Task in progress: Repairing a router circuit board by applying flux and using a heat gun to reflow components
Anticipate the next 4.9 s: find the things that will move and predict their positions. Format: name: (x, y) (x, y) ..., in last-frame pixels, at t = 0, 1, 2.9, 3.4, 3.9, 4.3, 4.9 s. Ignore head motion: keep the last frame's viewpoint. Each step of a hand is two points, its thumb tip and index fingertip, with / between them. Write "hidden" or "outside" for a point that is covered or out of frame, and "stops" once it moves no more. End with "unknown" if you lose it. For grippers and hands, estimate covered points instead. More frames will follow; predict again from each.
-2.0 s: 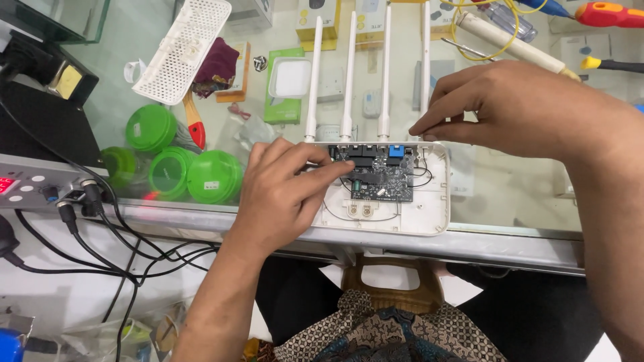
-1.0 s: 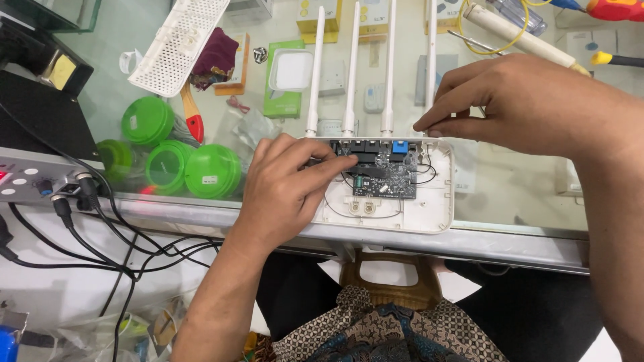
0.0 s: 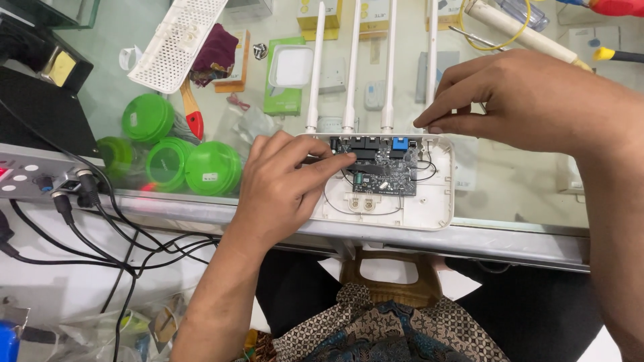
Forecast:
small clear tub of yellow flux: outside outside outside outside (426, 55) (438, 53) (436, 72)
flat metal spatula: (350, 167) (358, 160) (304, 91) (293, 120) (387, 91) (339, 108) (334, 99)
left hand: (320, 165)/(351, 159) (328, 162)/(356, 154) (279, 109)/(296, 95) (278, 135)/(296, 119) (339, 121)/(379, 90) (305, 134)/(334, 106) (308, 115)/(323, 96)

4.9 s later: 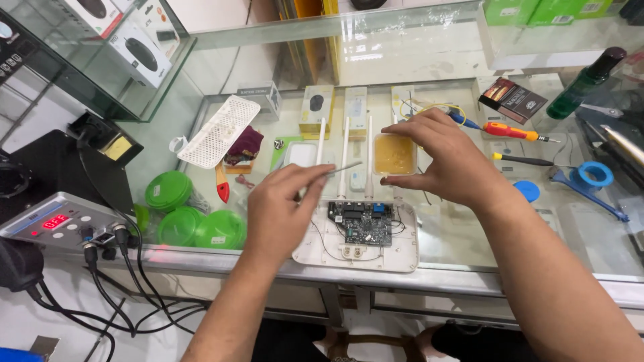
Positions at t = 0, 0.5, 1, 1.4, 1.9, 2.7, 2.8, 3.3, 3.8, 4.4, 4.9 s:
small clear tub of yellow flux: (394, 155) (393, 170) (402, 154) (460, 190) stops
flat metal spatula: (337, 169) (354, 175) (313, 178) (262, 198) (321, 224) (343, 203) (343, 202) (347, 203) (347, 208) (344, 205) (322, 201)
left hand: (321, 178)/(330, 167) (342, 179)/(351, 174) (315, 181)/(323, 175) (276, 210)/(265, 179) (332, 219)/(342, 220) (353, 202)/(362, 214) (353, 203)/(363, 214) (357, 205)/(362, 215) (357, 210)/(360, 218) (354, 207)/(355, 215) (339, 203)/(347, 210)
right hand: (384, 180)/(386, 133) (386, 195)/(384, 147) (393, 182)/(395, 133) (453, 206)/(463, 170) (440, 244)/(443, 190) (404, 268)/(425, 234) stops

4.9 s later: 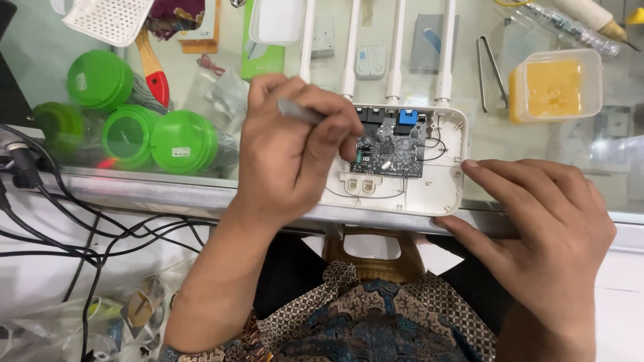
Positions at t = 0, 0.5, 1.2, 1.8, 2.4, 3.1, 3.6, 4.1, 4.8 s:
flat metal spatula: (314, 118) (336, 107) (359, 136) (385, 135) (435, 120) (451, 129) (417, 118) (430, 126) (415, 112)
left hand: (347, 127)/(359, 132) (371, 119)/(362, 119) (397, 141)/(370, 138) (429, 154)/(388, 140) (461, 151)/(411, 122) (472, 151)/(424, 125) (446, 143)/(394, 122) (458, 147)/(408, 127) (447, 138)/(394, 120)

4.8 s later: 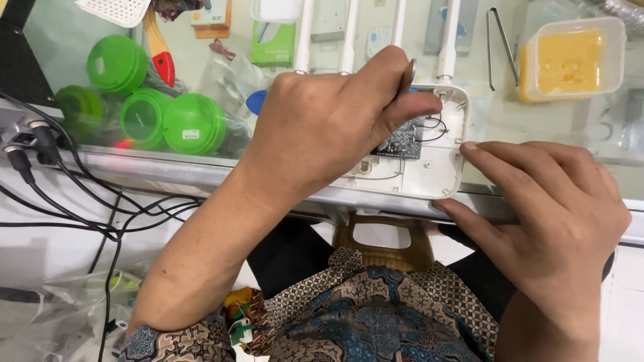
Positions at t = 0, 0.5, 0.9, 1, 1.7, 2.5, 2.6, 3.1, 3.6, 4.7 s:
flat metal spatula: (406, 82) (425, 90) (449, 91) (440, 84) (376, 143) (320, 102) (327, 91) (365, 62) (373, 60) (375, 58)
left hand: (438, 109)/(385, 92) (451, 115)/(404, 92) (465, 116)/(422, 89) (461, 113)/(420, 86) (413, 144)/(383, 132) (332, 101)/(350, 101) (324, 85)/(349, 89) (373, 47)/(380, 81) (383, 45)/(390, 82) (385, 38)/(390, 71)

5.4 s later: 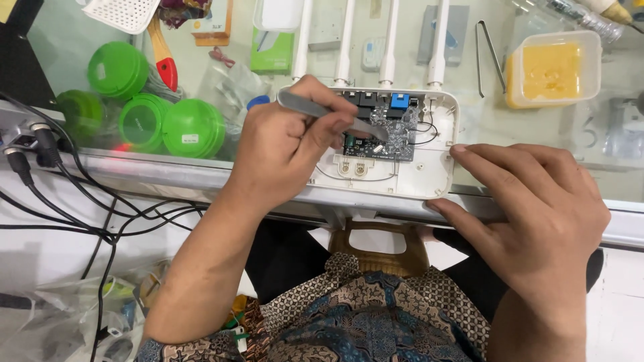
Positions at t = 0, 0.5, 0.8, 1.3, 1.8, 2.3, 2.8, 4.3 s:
flat metal spatula: (333, 117) (331, 113) (325, 108) (319, 118) (317, 115) (292, 112) (362, 140) (363, 159)
left hand: (341, 114)/(348, 118) (339, 111)/(344, 125) (335, 100)/(339, 117) (323, 107)/(333, 123) (317, 104)/(320, 114) (297, 100)/(312, 107) (350, 181)/(357, 147) (361, 196)/(359, 173)
right hand: (430, 187)/(461, 151) (429, 188)/(460, 151) (431, 185)/(452, 155) (428, 185)/(450, 163) stops

